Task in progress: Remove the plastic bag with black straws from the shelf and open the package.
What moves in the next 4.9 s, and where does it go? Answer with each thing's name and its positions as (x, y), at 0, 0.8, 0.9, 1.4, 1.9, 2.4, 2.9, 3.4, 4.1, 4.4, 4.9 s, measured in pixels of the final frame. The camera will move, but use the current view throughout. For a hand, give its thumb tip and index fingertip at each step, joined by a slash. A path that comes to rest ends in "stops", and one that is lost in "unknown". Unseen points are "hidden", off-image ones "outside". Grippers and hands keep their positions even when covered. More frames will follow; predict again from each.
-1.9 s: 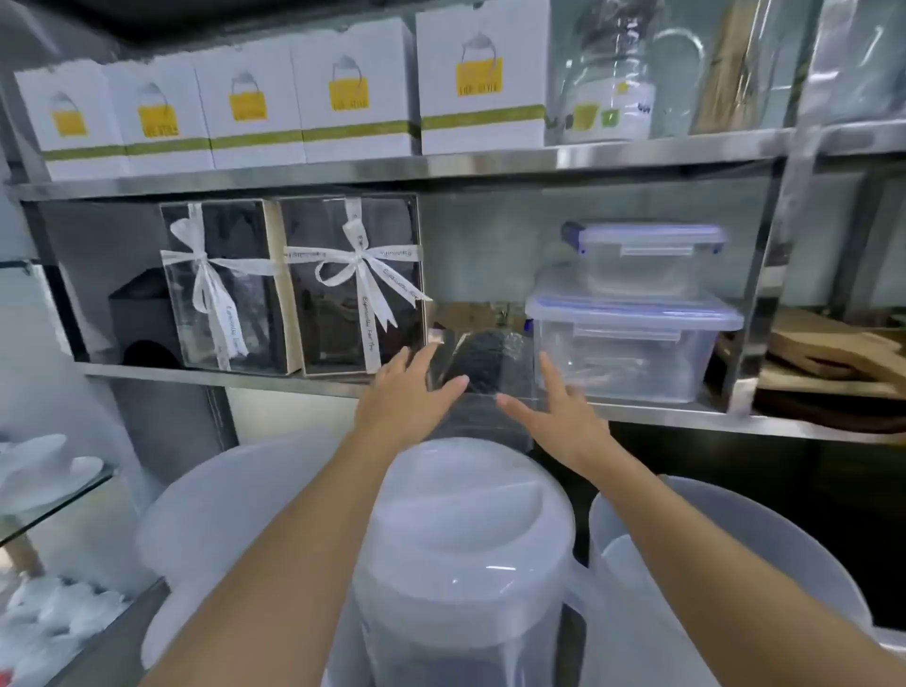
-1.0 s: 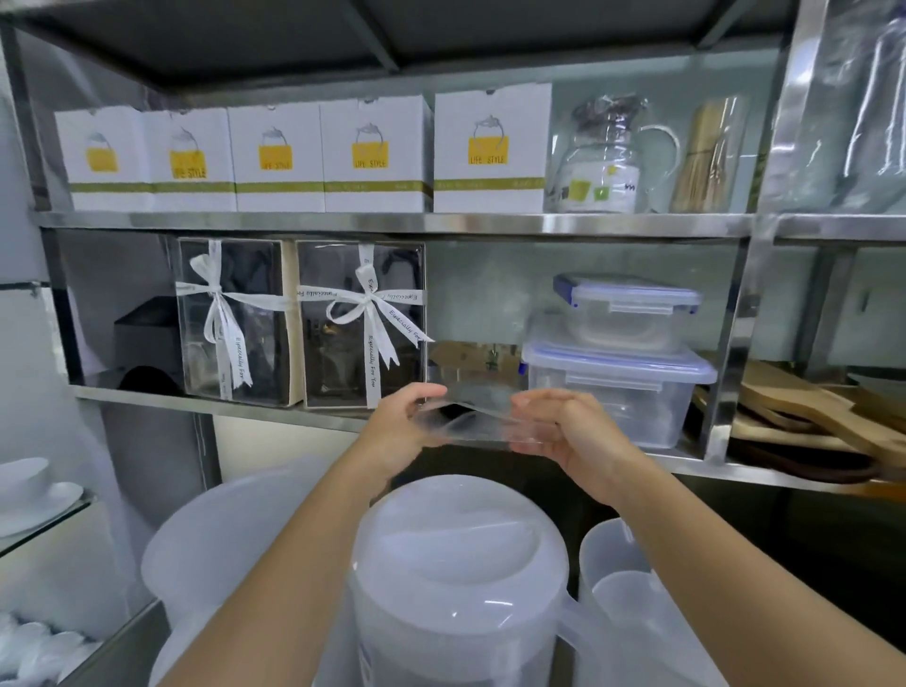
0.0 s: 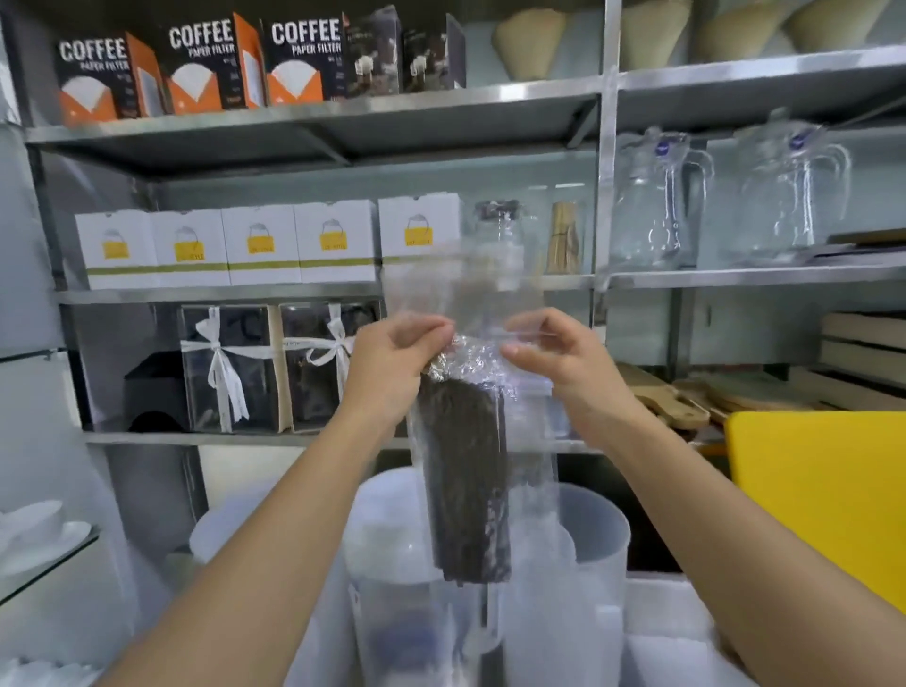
clear plastic bag: (474, 418) outside outside outside outside outside outside outside outside outside outside
bundle of black straws: (467, 479) outside outside outside outside outside outside outside outside outside outside
left hand: (450, 328)/(457, 322) outside/(449, 599) outside/(542, 629) outside outside outside outside outside outside outside outside
right hand: (499, 350)/(500, 333) (540, 608)/(596, 651) (530, 650)/outside outside outside outside outside outside outside outside outside

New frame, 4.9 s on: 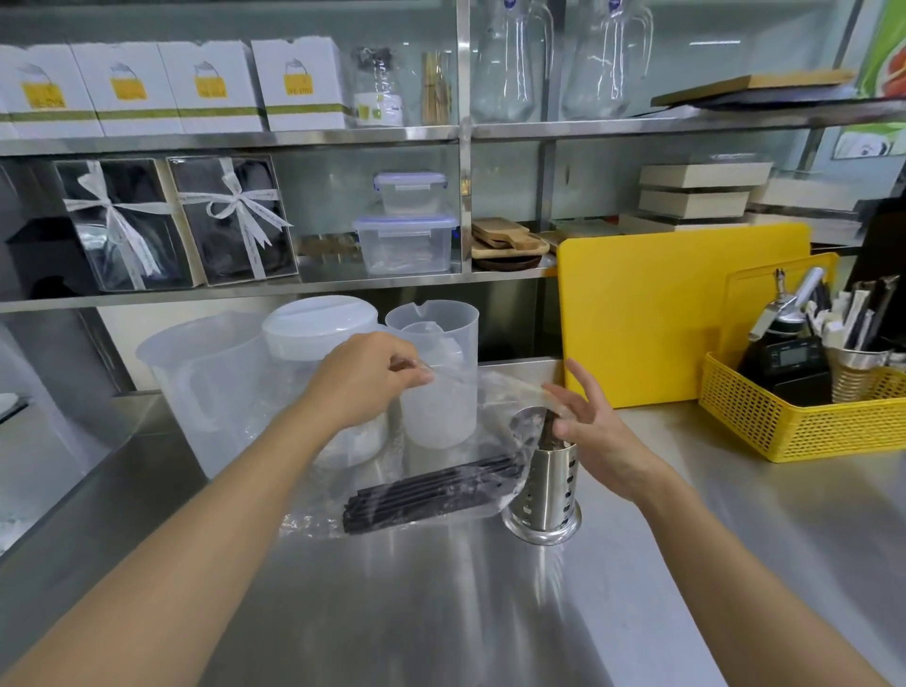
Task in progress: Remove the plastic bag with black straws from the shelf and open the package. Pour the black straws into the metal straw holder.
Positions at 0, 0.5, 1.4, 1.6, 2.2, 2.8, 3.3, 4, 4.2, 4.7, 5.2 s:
clear plastic bag: (418, 450) (434, 437) (506, 373) (542, 371) (622, 366) (677, 352) (651, 345) (662, 331) (656, 328) (638, 322) (591, 301)
bundle of black straws: (432, 494) (443, 489) (502, 463) (534, 450) (634, 457) (712, 434) (705, 408) (712, 397) (711, 395) (671, 393) (620, 383)
left hand: (435, 371)/(429, 385) (447, 340)/(440, 352) (400, 297)/(330, 226) (392, 324)/(329, 283) (471, 377)/(462, 377) (553, 359)/(548, 351) (530, 331)/(478, 273) (582, 274)/(577, 229) (586, 275)/(583, 222) (549, 284)/(549, 289) (491, 317)/(492, 320)
right hand: (543, 435)/(555, 359) (528, 453)/(529, 446) (577, 441)/(575, 437) (618, 433)/(614, 430) (730, 439)/(725, 437) (799, 401)/(796, 399) (772, 364)/(769, 365) (776, 349)/(771, 350) (774, 344)/(766, 347) (746, 324)/(738, 327) (671, 291)/(667, 289)

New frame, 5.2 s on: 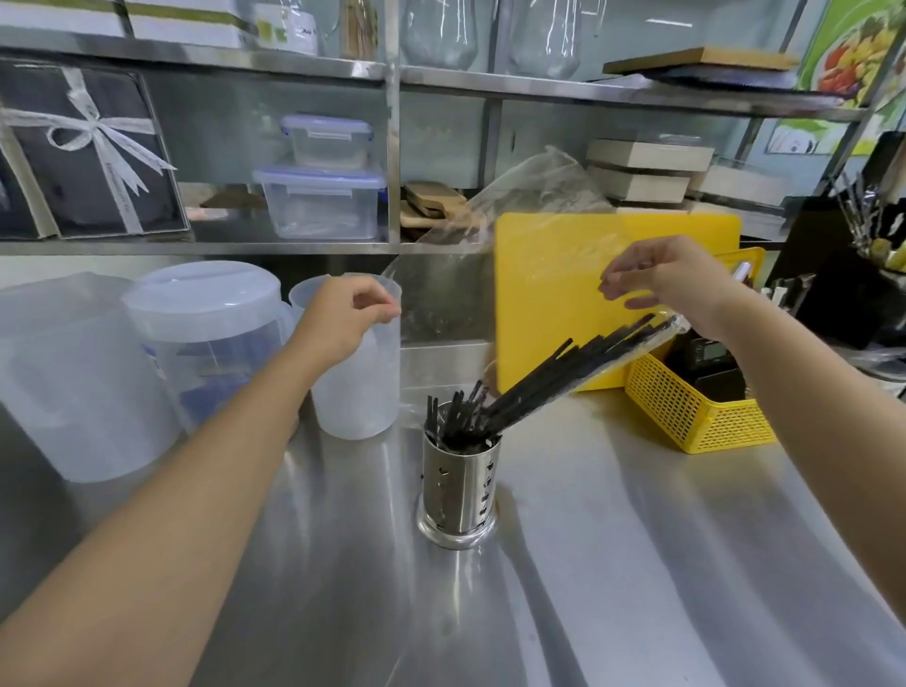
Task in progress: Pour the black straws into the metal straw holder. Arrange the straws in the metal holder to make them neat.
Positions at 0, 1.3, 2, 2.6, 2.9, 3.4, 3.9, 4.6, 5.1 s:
clear plastic bag: (517, 290) (418, 313) (431, 277) (438, 269) (484, 205) (614, 425) (643, 560) (666, 584) (666, 584)
bundle of black straws: (545, 382) (474, 402) (468, 430) stops
left hand: (402, 303)/(403, 306) (331, 385)/(334, 384) (338, 361)/(341, 354) (332, 339)/(338, 333) (366, 296)/(371, 289) (527, 437)/(516, 439) (577, 551)/(567, 552) (572, 516)/(556, 509) (468, 427)/(479, 430)
right hand: (604, 284)/(600, 281) (547, 258)/(534, 267) (572, 210)/(561, 221) (533, 313)/(529, 311) (605, 237)/(604, 241) (712, 374)/(733, 374) (736, 521)/(747, 513) (687, 485)/(696, 478) (539, 431)/(535, 423)

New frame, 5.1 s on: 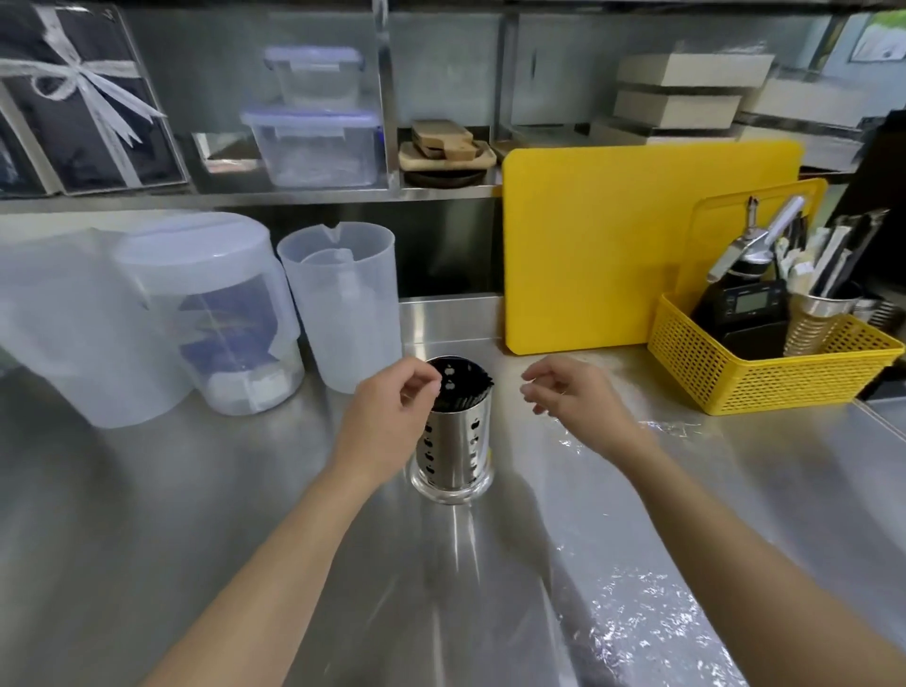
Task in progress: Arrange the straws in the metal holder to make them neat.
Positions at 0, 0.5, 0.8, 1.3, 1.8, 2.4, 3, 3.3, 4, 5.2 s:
left hand: (439, 384)/(448, 387) (454, 402)/(449, 376) (461, 394)/(460, 379) (455, 385)/(458, 378) (458, 369)/(458, 367) (449, 374)/(451, 363) (452, 370)/(459, 370) (464, 384)/(474, 386) (465, 382)/(479, 368) (461, 369)/(471, 357)
right hand: (524, 389)/(521, 381) (471, 399)/(486, 381) (472, 393)/(481, 380) (466, 375)/(471, 364) (459, 365)/(459, 355) (451, 359)/(453, 357) (464, 407)/(455, 386) (469, 397)/(469, 385) (461, 372)/(470, 370) (460, 380)/(468, 371)

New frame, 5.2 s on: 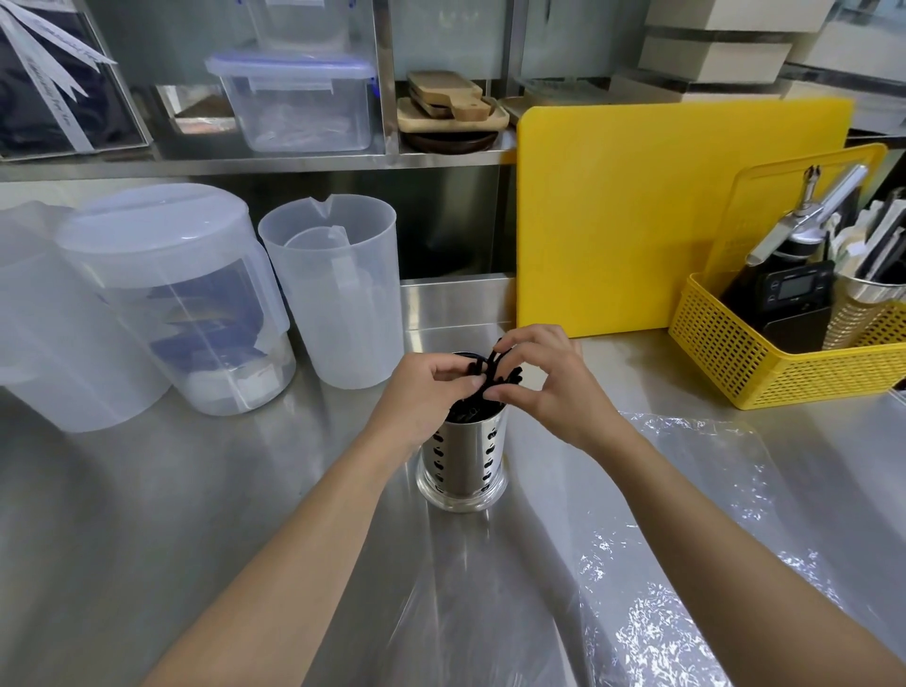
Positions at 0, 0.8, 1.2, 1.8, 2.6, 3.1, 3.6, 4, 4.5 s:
bundle of black straws: (478, 392) (470, 399) (470, 399) (470, 399) (466, 393) stops
single black straw: hidden (415, 284) (480, 318) (489, 337) hidden hidden hidden hidden hidden
left hand: (483, 378)/(495, 365) (365, 227)/(378, 234) (393, 307)/(387, 311) (482, 373)/(500, 354) (476, 412)/(470, 388) (476, 422)/(475, 403) (471, 393)/(477, 387) (474, 374)/(471, 371) (462, 362)/(446, 351)
right hand: (482, 391)/(492, 380) (483, 339)/(481, 319) (498, 334)/(495, 318) (460, 341)/(464, 352) (467, 389)/(471, 385) (475, 424)/(478, 407) (467, 384)/(468, 380) (459, 364)/(464, 363) (449, 362)/(444, 356)

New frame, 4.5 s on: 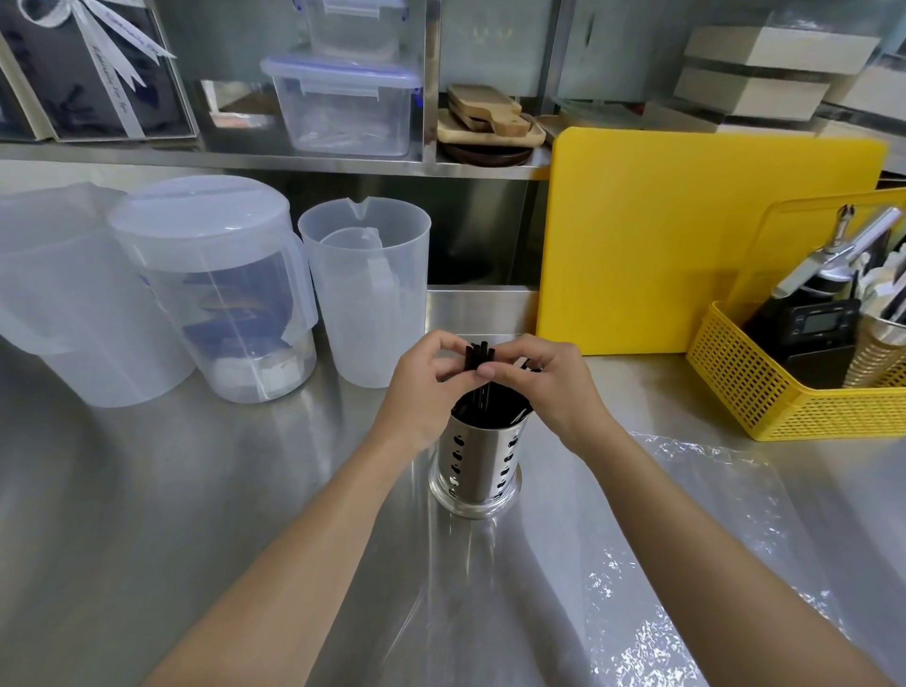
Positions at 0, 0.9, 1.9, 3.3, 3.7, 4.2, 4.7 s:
small bunch of black straws: (480, 363) (486, 359) (454, 305) (505, 322) (494, 361) hidden hidden
left hand: (491, 369)/(477, 356) (488, 364)/(486, 337) (436, 280)/(459, 278) (526, 343)/(532, 357) (499, 388)/(515, 369) (500, 403)/(508, 383) (501, 380)/(508, 367)
right hand: (479, 367)/(476, 361) (475, 346)/(474, 350) (540, 309)/(538, 313) (486, 312)/(517, 326) (483, 344)/(485, 344) (483, 372)/(479, 368) (499, 356)/(502, 336)

